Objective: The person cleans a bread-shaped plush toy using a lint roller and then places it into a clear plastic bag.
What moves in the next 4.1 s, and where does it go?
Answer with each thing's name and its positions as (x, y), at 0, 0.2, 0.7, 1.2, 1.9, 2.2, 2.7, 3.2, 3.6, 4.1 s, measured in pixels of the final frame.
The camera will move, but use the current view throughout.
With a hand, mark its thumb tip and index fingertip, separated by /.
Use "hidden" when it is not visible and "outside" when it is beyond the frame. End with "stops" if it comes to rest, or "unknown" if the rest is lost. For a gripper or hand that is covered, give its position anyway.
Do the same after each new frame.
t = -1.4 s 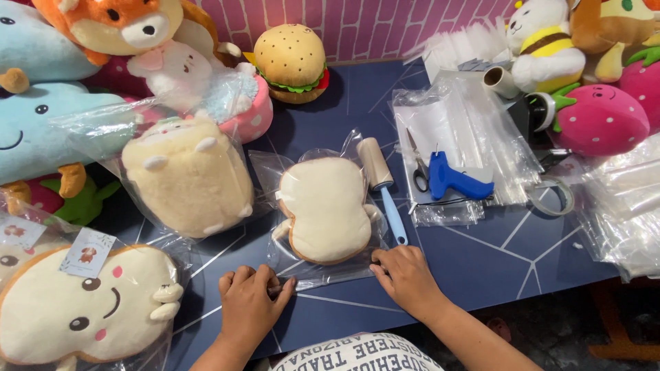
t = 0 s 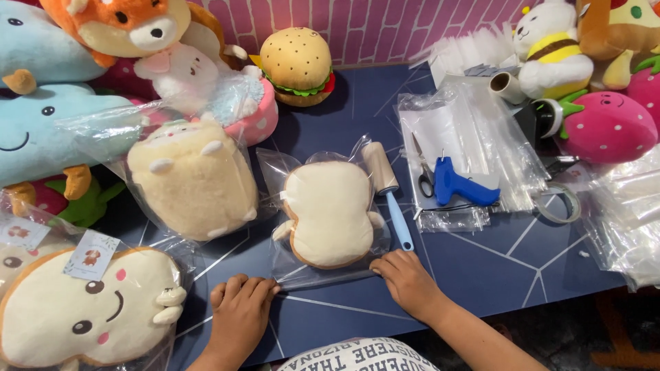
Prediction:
bread plush toy in clear plastic bag: (328, 214) (328, 214) (327, 213) (328, 211) (329, 204) (332, 189) stops
left hand: (275, 286)/(271, 286) (278, 282)/(269, 292) (299, 294)/(319, 279) (305, 284)/(315, 277) (320, 265)/(333, 263) (321, 247)/(335, 240) stops
right hand: (382, 271)/(372, 269) (376, 269)/(376, 266) (360, 285)/(353, 279) (344, 273)/(355, 281) (344, 268)/(347, 267) (354, 258)/(349, 252) (590, 124)/(566, 148) (575, 128)/(570, 139) (564, 159)/(558, 170) (586, 154)/(571, 161)

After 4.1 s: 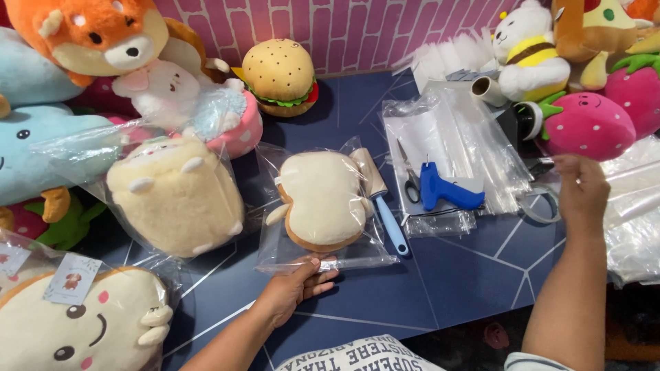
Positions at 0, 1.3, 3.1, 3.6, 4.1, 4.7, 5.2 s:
bread plush toy in clear plastic bag: (321, 201) (317, 202) (173, 318) (177, 288) (184, 284) stops
left hand: (316, 260)/(326, 255) (312, 264)/(324, 257) (174, 362)/(112, 332) (178, 348)/outside (272, 331)/(272, 323) (316, 254)/(302, 225) (315, 256)/(302, 224)
right hand: (570, 156)/(556, 163) (330, 263)/(348, 233) (185, 313)/(167, 295) (229, 316)/(209, 294) (294, 273)/(283, 244) (341, 240)/(342, 212) (342, 240)/(342, 210)

